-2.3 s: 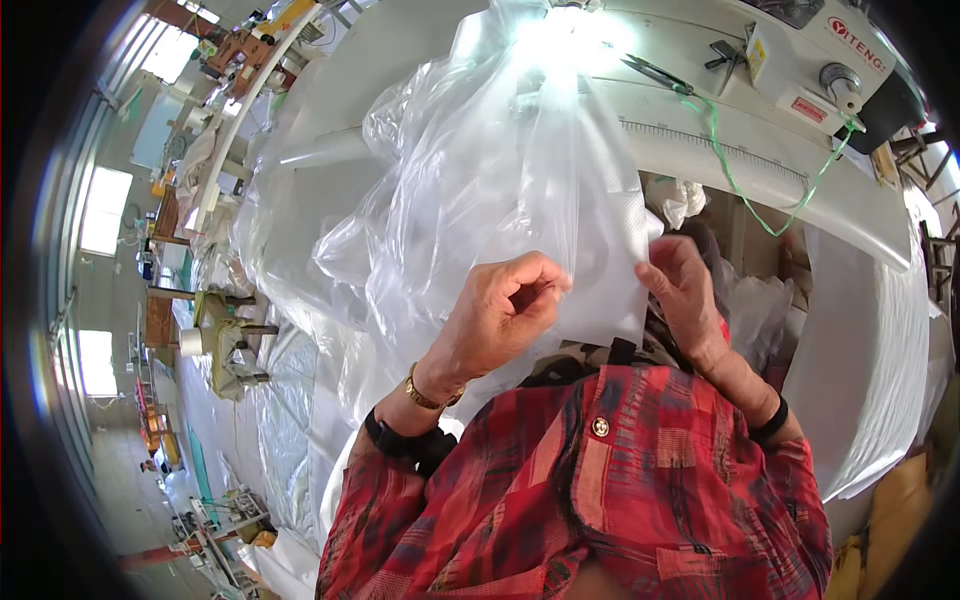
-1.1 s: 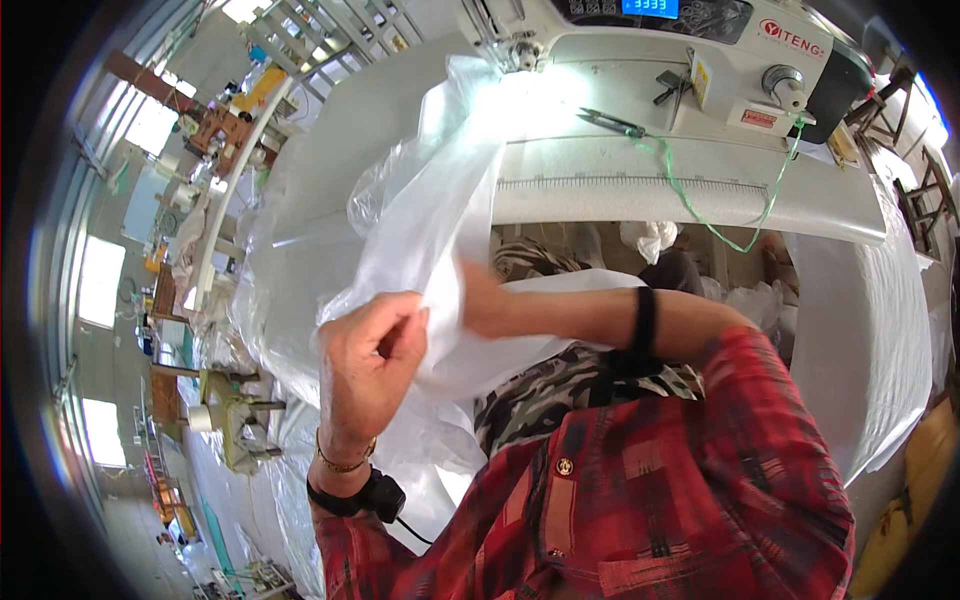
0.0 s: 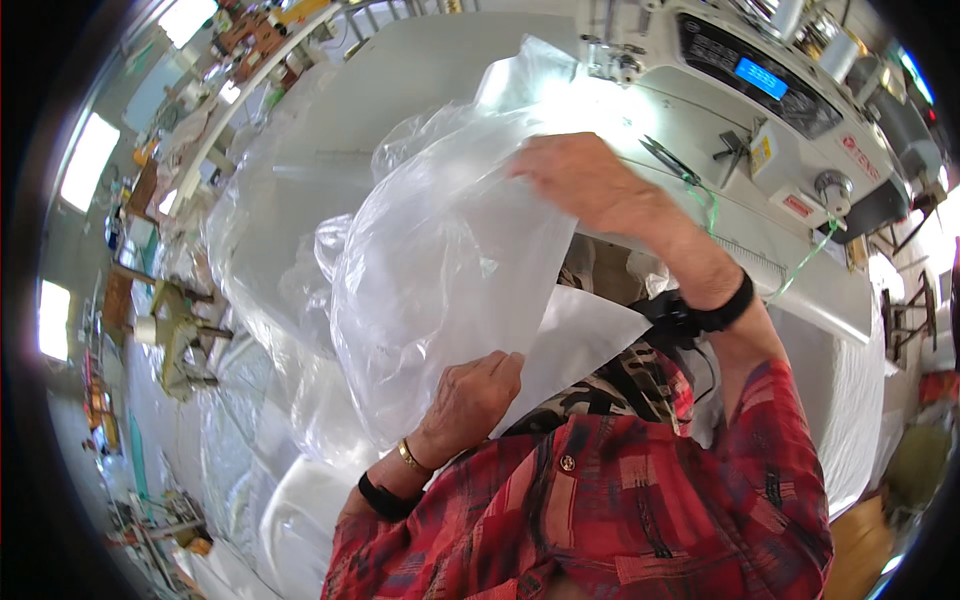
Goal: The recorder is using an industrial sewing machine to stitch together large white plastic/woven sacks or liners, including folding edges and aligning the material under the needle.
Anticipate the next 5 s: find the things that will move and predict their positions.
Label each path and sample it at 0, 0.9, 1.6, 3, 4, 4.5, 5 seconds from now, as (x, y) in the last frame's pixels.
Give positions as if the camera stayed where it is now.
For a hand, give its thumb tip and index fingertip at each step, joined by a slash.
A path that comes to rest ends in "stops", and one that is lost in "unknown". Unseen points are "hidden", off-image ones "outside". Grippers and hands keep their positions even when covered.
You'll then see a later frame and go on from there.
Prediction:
clear plastic liner: (442, 262) (452, 253) (485, 195) (474, 222) (465, 235) (463, 241) (475, 233)
white woven sack: (555, 330) (561, 328) (559, 316) (589, 259) (600, 275) stops
left hand: (514, 373)/(517, 363) (492, 369)/(506, 335) (517, 325)/(543, 306) (543, 332)/(537, 300) (517, 333)/(522, 331) (492, 328)/(494, 335) (532, 342)/(539, 344)
right hand: (542, 181)/(516, 170) (580, 149)/(575, 139) (567, 160)/(582, 143) (593, 254)/(606, 250) (541, 337)/(543, 339) (530, 349)/(528, 360) (639, 286)/(666, 261)

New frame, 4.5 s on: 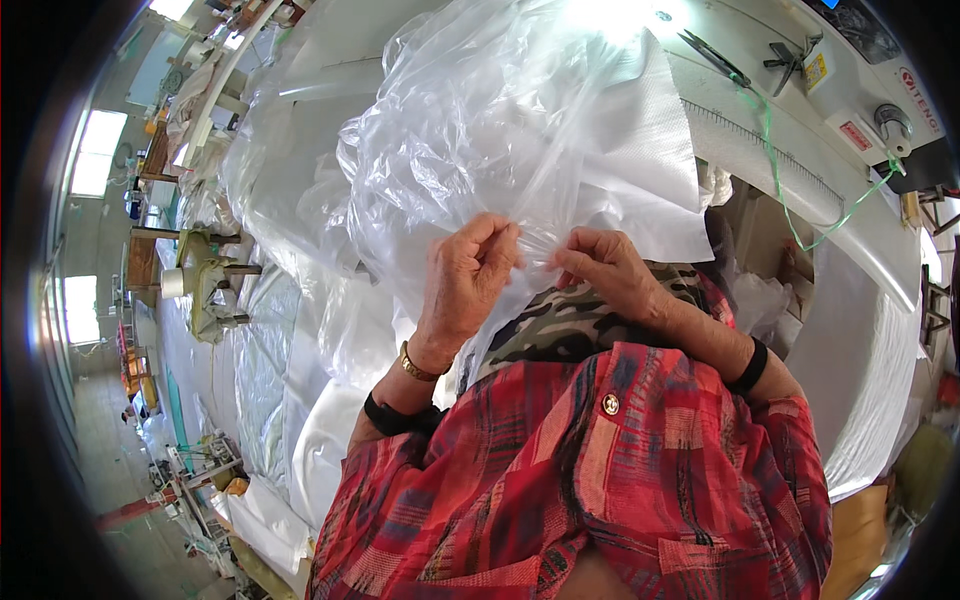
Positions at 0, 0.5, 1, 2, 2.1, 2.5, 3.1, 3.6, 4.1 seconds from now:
clear plastic liner: (480, 135) (489, 120) (491, 134) (502, 120) (508, 116) (510, 106) (490, 83) (466, 87) (428, 118)
white woven sack: (638, 180) (638, 180) (585, 203) (570, 205) (577, 202) (591, 185) (548, 222) (593, 155) (607, 141)
left hand: (514, 230)/(516, 239) (558, 245)/(568, 248) (579, 262)/(575, 262) (550, 267)/(576, 241) (553, 265)/(583, 245) (578, 272)/(600, 252) (544, 163)/(562, 154) (602, 54)/(591, 65) outside
right hand: (559, 257)/(557, 270) (684, 197)/(713, 173) (580, 322)/(587, 313) (538, 246)/(532, 234) (571, 225)/(563, 210) (625, 67)/(633, 53) (597, 63)/(612, 36) (618, 61)/(621, 57) (640, 26)/(628, 7)

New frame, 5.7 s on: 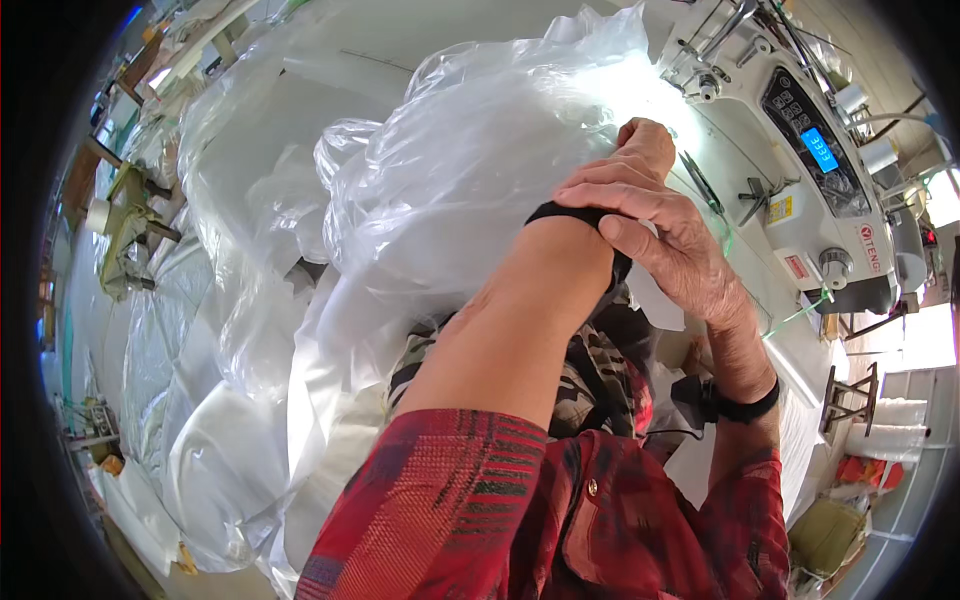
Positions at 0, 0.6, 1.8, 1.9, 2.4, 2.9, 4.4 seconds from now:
clear plastic liner: (465, 165) (482, 137) (450, 137) (444, 138) (433, 155) (432, 149) (467, 134)
white woven sack: (465, 270) (632, 226) (644, 225) (647, 227) (652, 237) (649, 231) (630, 222)
left hand: (638, 144)/(631, 143) (640, 139)/(635, 142) (642, 142)/(637, 142) (638, 143)/(634, 142) (650, 138)/(646, 140) (641, 142)/(637, 141) (633, 125)/(631, 131)
right hand: (601, 230)/(577, 202) (575, 281)/(587, 256) (600, 253)/(571, 246) (603, 250)/(573, 243) (622, 243)/(586, 238) (612, 242)/(583, 239) (571, 243)/(556, 242)

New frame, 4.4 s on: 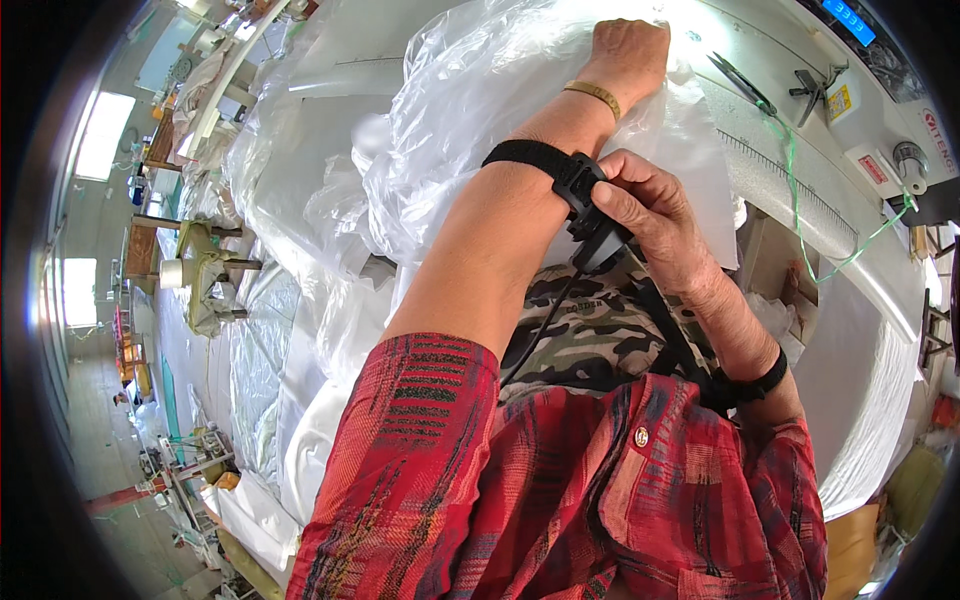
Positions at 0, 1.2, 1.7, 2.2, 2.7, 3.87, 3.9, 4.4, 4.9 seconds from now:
clear plastic liner: (480, 105) (531, 123) (525, 125) (523, 148) (523, 145) (531, 151) (528, 151) (523, 139) (523, 126)
white woven sack: (682, 150) (645, 206) (645, 206) (645, 206) (645, 206) (645, 206) (645, 206) (645, 206) (646, 166)
left hand: (647, 45)/(649, 51) (604, 279)/(585, 215) (581, 258)/(574, 258) (617, 295)/(609, 278) (623, 266)/(623, 266) (644, 267)/(631, 224) (645, 258)/(631, 224) (631, 235)/(639, 218) (630, 195)/(612, 229)
right hand: (593, 188)/(580, 191) (738, 221)/(772, 193) (748, 240)/(747, 246) (707, 249)/(749, 209) (716, 227)/(728, 226) (657, 236)/(668, 221) (656, 236)/(667, 221) (653, 231)/(661, 215) (632, 270)/(630, 239)

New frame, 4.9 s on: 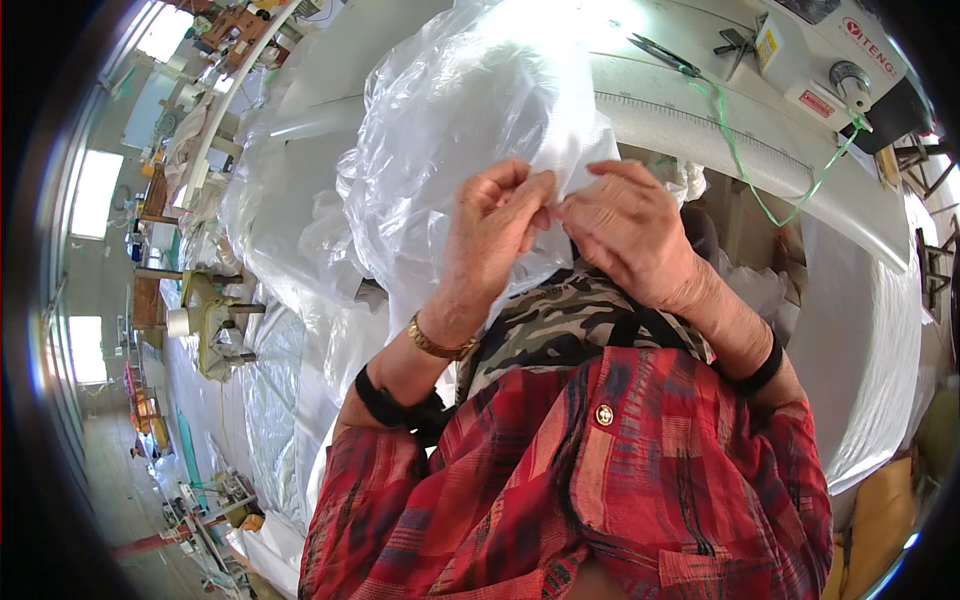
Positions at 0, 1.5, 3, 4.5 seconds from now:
clear plastic liner: (458, 135) (449, 172) (426, 182) (454, 99)
white woven sack: (578, 150) (500, 183) (488, 170) (507, 87)
left hand: (554, 173)/(547, 207) (546, 229)/(549, 242) (577, 271)/(583, 239) (575, 121)/(563, 111)
right hand: (573, 241)/(560, 211) (558, 173)/(566, 199) (544, 182)/(550, 214) (548, 184)/(553, 217)

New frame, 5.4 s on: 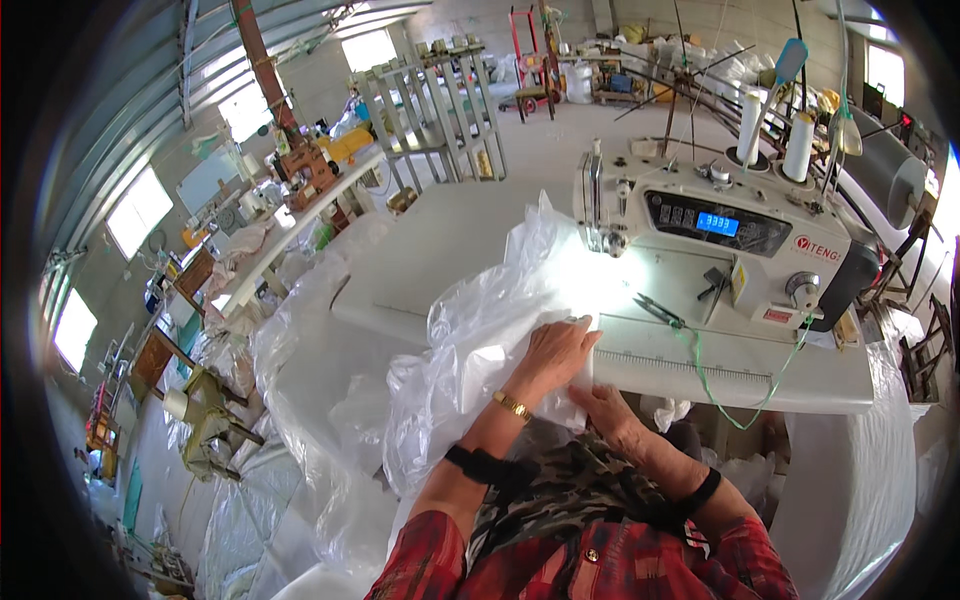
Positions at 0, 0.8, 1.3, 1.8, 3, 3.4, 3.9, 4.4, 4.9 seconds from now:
clear plastic liner: (480, 322) (489, 333) (496, 336) (496, 345) (521, 365) (521, 365) (525, 357) stops
white woven sack: (510, 330) (543, 378) (555, 394) (553, 394) (566, 397) (580, 390) stops
left hand: (593, 335)/(581, 333) (552, 332)/(557, 321) (575, 359)/(576, 341) (576, 362)/(571, 336) (579, 296)/(557, 300) (592, 316)/(578, 308) (590, 341)/(580, 335) (591, 338)/(581, 339) (593, 348)/(585, 331)
right hand: (571, 388)/(570, 414) (596, 389)/(602, 401) (599, 381)/(596, 389) (604, 369)/(602, 347) (570, 338)/(578, 332) (596, 329)/(605, 326) (611, 321)/(611, 314) stops

